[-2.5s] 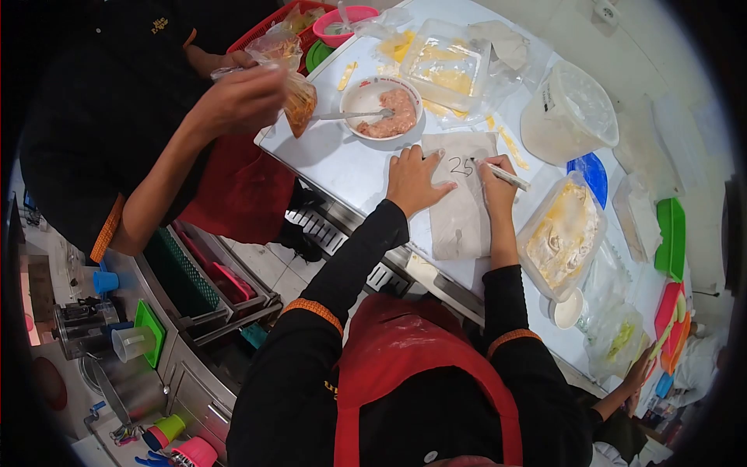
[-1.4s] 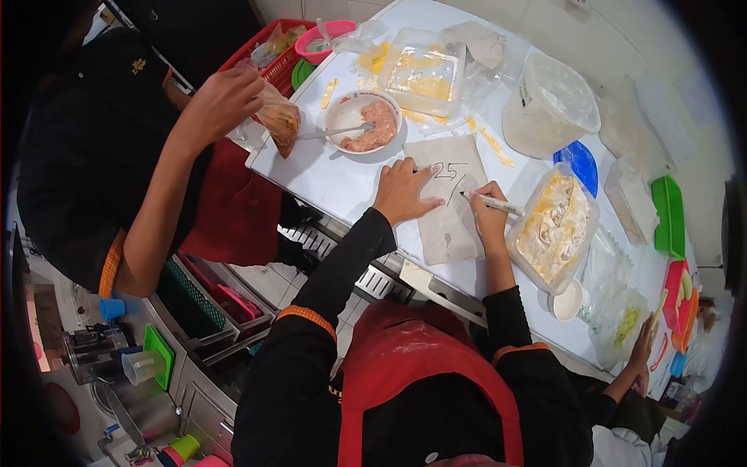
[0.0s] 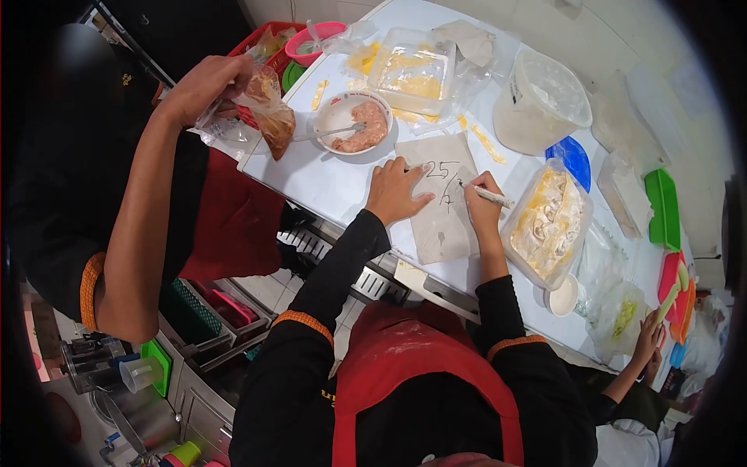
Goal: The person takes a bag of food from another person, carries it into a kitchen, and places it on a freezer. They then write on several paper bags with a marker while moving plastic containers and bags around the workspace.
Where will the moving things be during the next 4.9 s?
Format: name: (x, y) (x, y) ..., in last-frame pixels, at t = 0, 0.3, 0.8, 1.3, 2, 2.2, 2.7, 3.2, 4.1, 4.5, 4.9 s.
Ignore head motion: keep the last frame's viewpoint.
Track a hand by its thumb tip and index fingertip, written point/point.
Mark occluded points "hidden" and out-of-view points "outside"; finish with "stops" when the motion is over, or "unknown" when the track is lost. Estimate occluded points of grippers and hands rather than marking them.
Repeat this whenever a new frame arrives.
white marker pen: (490, 196) (493, 195) (516, 234) (624, 323) (652, 262) (650, 266) (606, 264) (572, 242) (603, 250) (649, 236) (651, 235)
black marker cap: hidden hidden (426, 189) (544, 267) (424, 147) (557, 169) (591, 166) (586, 178) (585, 187) (559, 157) (489, 143)
brown paper sheet: (440, 198) (440, 198) (440, 198) (440, 198) (458, 193) (560, 179) (569, 233) (563, 220) (553, 226) stops
left hand: (430, 198)/(426, 168) (430, 197)/(426, 169) (435, 201)/(440, 170) (549, 277)/(543, 270) (436, 153)/(433, 154) (570, 189)/(568, 181) (596, 177)/(596, 169) (586, 186)/(593, 180) (587, 194)/(585, 191) (566, 168)/(564, 164) (494, 143)/(488, 157)
right hand: (470, 186)/(474, 188) (474, 185)/(480, 190) (491, 203)/(494, 203) (619, 300)/(602, 283) (648, 240)/(636, 234) (640, 240)/(639, 229) (602, 245)/(612, 249) (554, 251)/(577, 219) (602, 244)/(615, 233) (646, 234)/(650, 239) (651, 229)/(651, 229)

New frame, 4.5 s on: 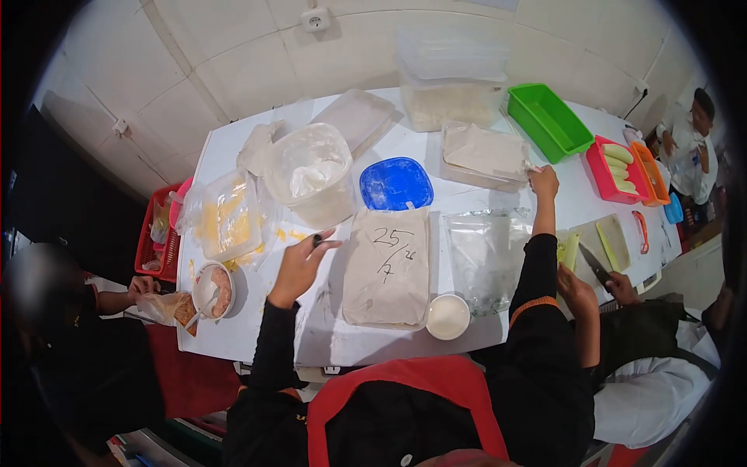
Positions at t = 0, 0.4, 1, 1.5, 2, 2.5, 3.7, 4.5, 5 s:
white marker pen: (535, 170) (502, 196) (326, 313) (313, 378) (295, 295) (289, 302) (309, 308) (318, 305) (312, 294)
black marker cap: (316, 239) (246, 287) (257, 328) hidden hidden hidden hidden hidden hidden
brown paper sheet: (484, 151) (489, 145) (267, 218) (284, 304) (291, 298) stops
left hand: (325, 245)/(331, 236) (248, 286)/(254, 296) (238, 311)/(269, 307) (270, 312)/(265, 302) (282, 325)/(257, 296) (281, 328)/(252, 294) stops
right hand: (529, 172)/(539, 172) (537, 159)/(537, 159) (290, 273)/(304, 269) (293, 353)/(297, 351) (278, 297)/(280, 296) (278, 306)/(280, 305) (297, 312)/(300, 312) (300, 305)/(304, 305) (299, 294)/(303, 294)

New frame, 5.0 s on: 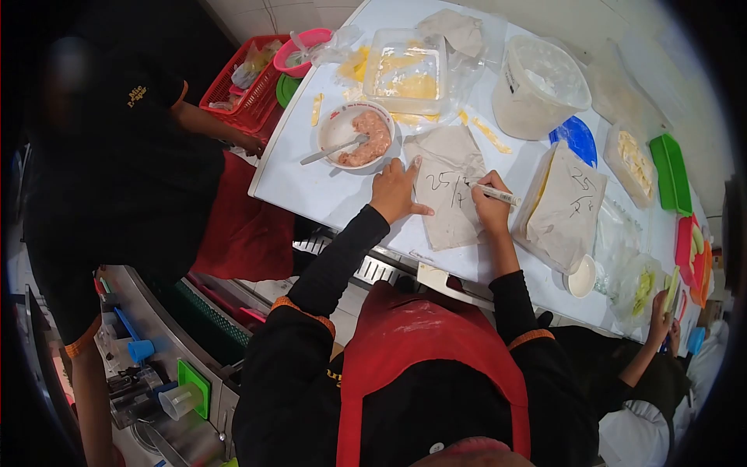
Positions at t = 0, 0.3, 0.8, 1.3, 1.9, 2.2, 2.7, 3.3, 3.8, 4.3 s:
white marker pen: (494, 193) (498, 195) (540, 222) (597, 241) (616, 204) (642, 193) (655, 216) (681, 206) (655, 195) (644, 162)
black marker cap: hidden hidden (452, 199) (540, 238) (575, 208) (613, 191) (642, 170) hidden hidden (652, 147)
brown paper sheet: (449, 187) (449, 187) (449, 187) (449, 187) (449, 187) (456, 185) (527, 117) (662, 153) (642, 161) (638, 159)
left hand: (428, 215)/(417, 160) (428, 215)/(417, 159) (457, 211)/(457, 189) (542, 251)/(544, 228) (580, 224)/(583, 194) (460, 162)/(438, 136) (529, 111)/(522, 86) (642, 139)/(635, 126) (622, 149)/(623, 135) (578, 90)/(579, 84)
right hand: (477, 186)/(481, 188) (481, 186)/(485, 188) (520, 205)/(505, 202) (569, 238)/(572, 237) (597, 202)/(596, 205) (635, 191)/(629, 189) (644, 211)/(645, 197) (675, 196)/(683, 197) (655, 194)/(661, 191) (637, 160)/(646, 152)

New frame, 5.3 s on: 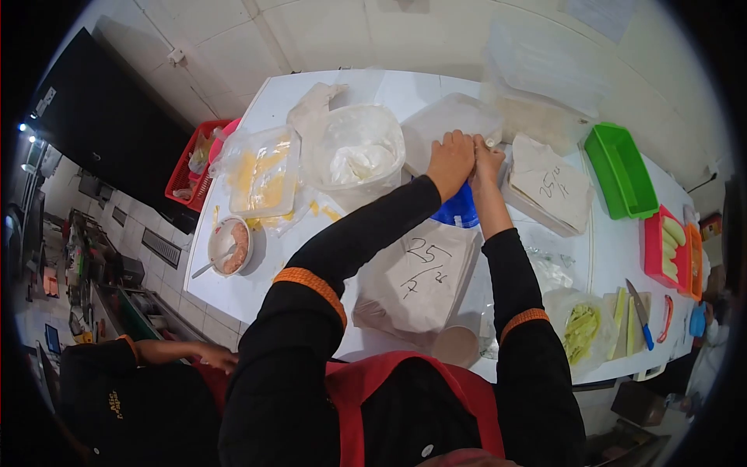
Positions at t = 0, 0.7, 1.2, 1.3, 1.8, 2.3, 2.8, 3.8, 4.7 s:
white marker pen: (490, 142) (411, 224) (339, 294) (342, 294) (315, 307) (322, 277) (348, 207) (477, 382) (375, 375)
black marker cap: hidden hidden hidden hidden hidden (312, 212) (363, 160) (497, 327) (364, 316)
crumpled brown paper sheet: hidden hidden hidden hidden hidden (298, 287) (298, 287) (303, 293) (253, 306)
clear plastic container of yellow wrappers: (452, 133) (437, 231) (286, 298) (290, 293) stops
translucent plastic lid: (452, 126) (447, 219) (299, 288) (303, 282) (292, 275) (305, 219) (335, 202) (347, 200) (347, 200)
left hand: (467, 163)/(465, 148) (323, 299)/(318, 252) (249, 314)/(251, 303) (254, 309)/(255, 298) (243, 299)/(241, 283) (247, 251)/(249, 234) (291, 241)/(290, 224) (321, 238)/(320, 233) (239, 252)/(237, 246)
right hand: (477, 133)/(486, 144) (544, 240)/(532, 219) (318, 288)/(328, 286) (323, 286)/(332, 284) (296, 302)/(309, 276) (313, 256)/(307, 246) (337, 194)/(346, 182) (454, 348)/(477, 318) (335, 356)/(355, 322)

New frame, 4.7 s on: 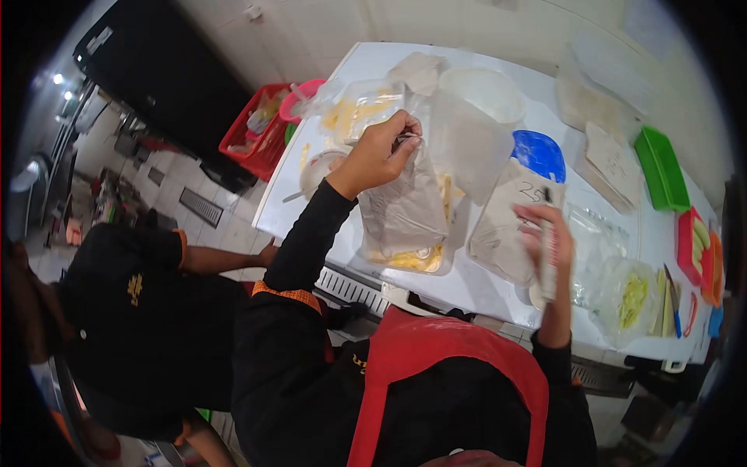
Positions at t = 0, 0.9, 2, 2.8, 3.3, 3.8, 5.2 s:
white marker pen: (547, 253) (414, 271) (390, 244) (376, 240) (371, 228) (365, 243) (388, 267)
black marker cap: (546, 195) (415, 234) (359, 246) (348, 268) (325, 239) hidden hidden
crumpled brown paper sheet: (405, 204) (336, 269) (361, 256) (329, 239) (359, 251) stops
left hand: (414, 142)/(413, 135) (302, 213)/(303, 208) (358, 267)/(349, 240) (337, 273)/(348, 276) (352, 251)/(340, 226) (356, 263)/(333, 228) (354, 264)/(332, 228)
right hand: (515, 236)/(529, 207) (414, 261)/(411, 257) (369, 244)/(370, 242) (355, 252)/(358, 247) (349, 235)/(353, 231) (351, 244)/(354, 239) (371, 266)/(373, 262)

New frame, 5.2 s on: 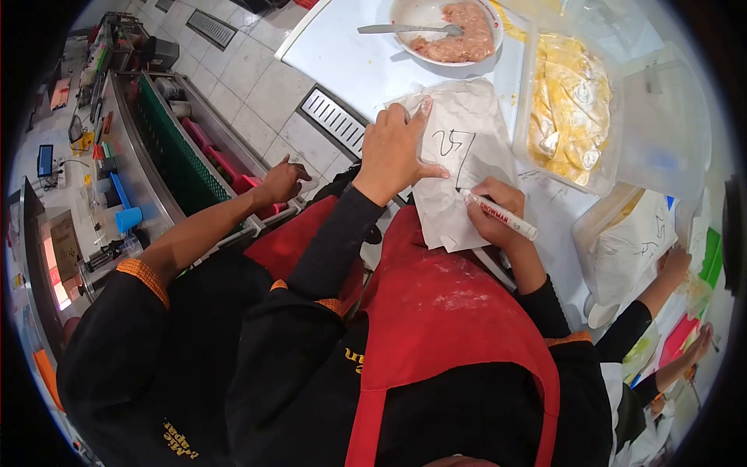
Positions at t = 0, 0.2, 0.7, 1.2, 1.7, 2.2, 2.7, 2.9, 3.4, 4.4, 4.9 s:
white marker pen: (500, 214) (501, 209) (514, 212) (509, 191) (527, 212) (613, 306) (607, 303) (602, 296) (595, 283) (591, 221) hidden
black marker cap: hidden hidden hidden hidden hidden (560, 261) (567, 284) (572, 269) hidden hidden hidden
crumpled brown paper sheet: (458, 163) (458, 163) (458, 163) (458, 163) (458, 163) (458, 163) (458, 163) (458, 163) (458, 163) (434, 198) (611, 143)
left hand: (441, 173)/(427, 104) (444, 175)/(429, 104) (446, 177)/(430, 103) (445, 180)/(430, 104) (437, 156)/(432, 101) (548, 266)/(598, 224) (598, 263)/(609, 239) (605, 233)/(604, 231) (605, 223)/(607, 225) (417, 229)/(419, 206) (577, 148)/(573, 81)
right hand: (473, 195)/(480, 192) (480, 188)/(488, 187) (488, 187)/(497, 188) (491, 166)/(501, 166) (510, 182)/(519, 188) (583, 288)/(597, 286) (583, 300)/(590, 295) (579, 286)/(586, 284) (573, 277)/(580, 270) (592, 268)/(612, 234) (636, 236)/(667, 200)

